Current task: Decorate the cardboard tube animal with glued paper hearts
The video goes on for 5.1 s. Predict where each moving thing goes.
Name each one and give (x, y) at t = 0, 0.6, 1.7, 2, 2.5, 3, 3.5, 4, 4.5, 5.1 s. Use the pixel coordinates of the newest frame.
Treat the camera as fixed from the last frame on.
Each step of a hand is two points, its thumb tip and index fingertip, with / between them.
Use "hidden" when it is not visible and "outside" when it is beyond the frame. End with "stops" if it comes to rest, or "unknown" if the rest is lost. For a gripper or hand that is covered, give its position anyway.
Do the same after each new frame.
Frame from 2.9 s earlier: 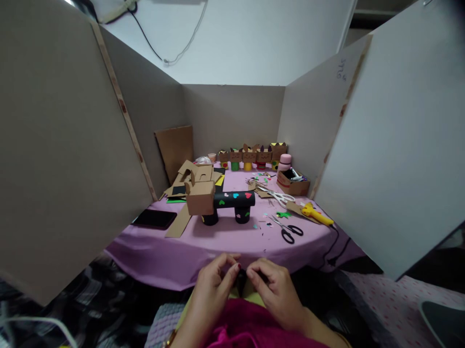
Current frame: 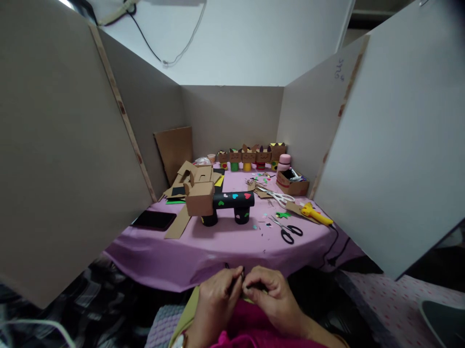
small black yarn bundle: (242, 277) (241, 275) (240, 283) (240, 280) (242, 274) (243, 283) (243, 285) (240, 282) (236, 287) (235, 285)
left hand: (241, 279)/(245, 274) (248, 279)/(248, 278) (241, 272)/(240, 278) (232, 271)/(233, 277) (244, 273)/(243, 280) (244, 273)/(241, 286) (248, 284)/(246, 278) (243, 275)/(240, 281) (238, 290)/(242, 295) (239, 285)/(243, 289)
right hand: (243, 290)/(242, 296) (247, 275)/(248, 278) (258, 269)/(261, 272) (264, 263)/(268, 267) (243, 279)/(243, 286) (246, 274)/(250, 291) (248, 273)/(253, 287) (249, 278)/(255, 288) (253, 273)/(257, 284) (256, 270)/(261, 282)

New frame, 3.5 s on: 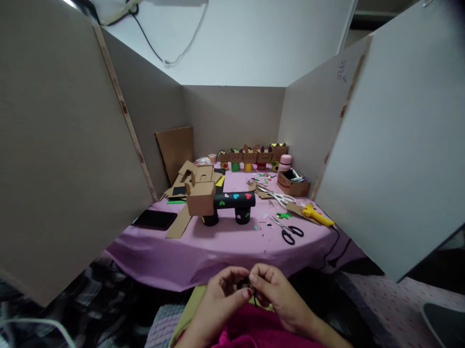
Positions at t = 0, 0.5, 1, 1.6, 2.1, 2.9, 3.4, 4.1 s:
left hand: (250, 284)/(247, 278) (244, 274)/(241, 280) (239, 290)/(243, 294) (240, 285)/(244, 289) (247, 277)/(248, 287) (254, 281)/(258, 282) (244, 270)/(243, 276) (239, 267)/(236, 275)
right hand: (249, 273)/(255, 287) (251, 278)/(256, 288) (255, 272)/(259, 284) (258, 270)/(263, 282) (244, 278)/(243, 277) (248, 270)/(252, 283) (246, 286)/(251, 300) (248, 300)/(255, 314)

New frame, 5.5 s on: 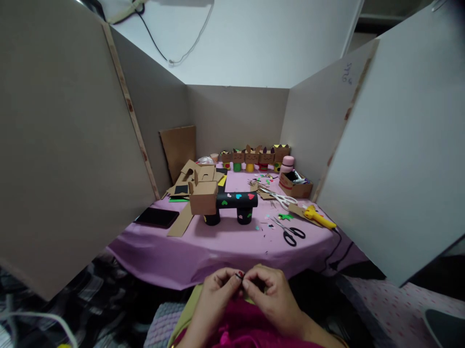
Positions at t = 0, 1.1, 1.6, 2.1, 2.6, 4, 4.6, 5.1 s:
left hand: (246, 276)/(244, 280) (246, 276)/(247, 288) (251, 279)/(246, 279) (249, 275)/(243, 281) (250, 280)/(245, 280) (246, 277)/(242, 280) (238, 270)/(236, 272) (233, 264)/(231, 267)
right hand: (245, 282)/(241, 292) (249, 281)/(243, 281) (250, 272)/(249, 280) (250, 277)/(246, 284) (253, 275)/(250, 280) (247, 274)/(249, 284) (246, 278)/(250, 290) (245, 278)/(249, 291)

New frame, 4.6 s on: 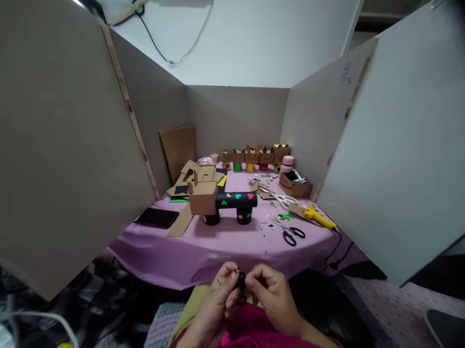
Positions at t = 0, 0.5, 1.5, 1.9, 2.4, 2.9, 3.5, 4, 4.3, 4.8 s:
small black yarn bundle: (242, 280) (239, 286) (237, 284) (235, 288) (241, 283) (243, 275) (242, 273) (242, 276) stops
left hand: (237, 269)/(235, 272) (232, 264)/(231, 267) (238, 267)/(236, 270) (237, 266)/(235, 270) (241, 268)/(242, 271) (248, 278)/(243, 261) (245, 276)/(247, 272) (241, 273)/(242, 273) (242, 275)/(243, 277) (253, 286)/(247, 276)
right hand: (246, 278)/(249, 290) (244, 278)/(248, 291) (234, 297)/(233, 288) (239, 283)/(239, 289) (243, 275)/(242, 277) (248, 274)/(245, 275) (247, 275)/(245, 275) (248, 273)/(247, 271) stops

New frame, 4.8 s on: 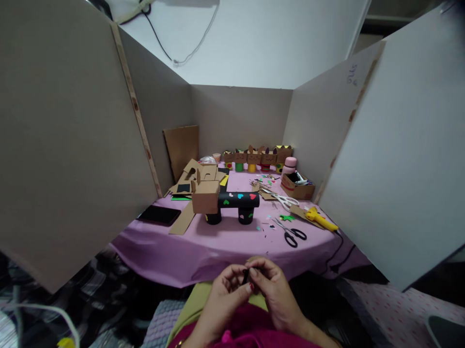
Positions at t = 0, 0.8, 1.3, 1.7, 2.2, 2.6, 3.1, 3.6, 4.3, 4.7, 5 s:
small black yarn bundle: (246, 276) (245, 281) (245, 283) (245, 283) (249, 281) (255, 281) (251, 278) (252, 281) (252, 288) (256, 287) (252, 280)
left hand: (255, 285)/(248, 276) (245, 272)/(245, 276) (246, 275)/(246, 276) (249, 273)/(247, 280) (249, 279)/(253, 280) (256, 278)/(251, 286) (250, 277)/(244, 283) (251, 277)/(245, 285) (252, 274)/(246, 283) (251, 271)/(244, 282) (245, 269)/(249, 272)
right hand: (249, 271)/(249, 269) (252, 269)/(253, 269) (257, 264)/(260, 268) (260, 262)/(261, 264) (254, 258)/(256, 264) (255, 259)/(254, 266) (257, 254)/(255, 259) (262, 252)/(261, 266) (257, 269)/(254, 283) (257, 276)/(257, 294) (257, 272)/(259, 289)

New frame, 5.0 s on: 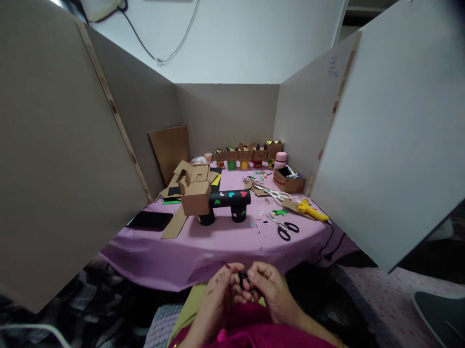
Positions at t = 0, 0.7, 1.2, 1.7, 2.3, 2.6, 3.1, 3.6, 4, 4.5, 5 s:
small black yarn bundle: (243, 279) (244, 282) (241, 283) (239, 293) (238, 285) (237, 290) (239, 291) (244, 281) (242, 282) (246, 279) (247, 276)
left hand: (236, 269)/(242, 271) (243, 276)/(237, 279) (239, 273)/(228, 277) (238, 275)/(231, 277) (227, 268)/(233, 265) (234, 274)/(234, 281) (241, 277)/(232, 292) (244, 269)/(239, 280) (243, 270)/(237, 286) (248, 278)/(244, 296) (248, 277)/(244, 296)
right hand: (248, 270)/(251, 287) (247, 274)/(254, 295) (249, 270)/(253, 287) (234, 279)/(230, 293) (240, 274)/(243, 293) (240, 277)/(240, 295) (249, 266)/(255, 278) (250, 271)/(241, 257) (245, 274)/(249, 294) (247, 276)/(251, 298) (248, 280)/(256, 300)

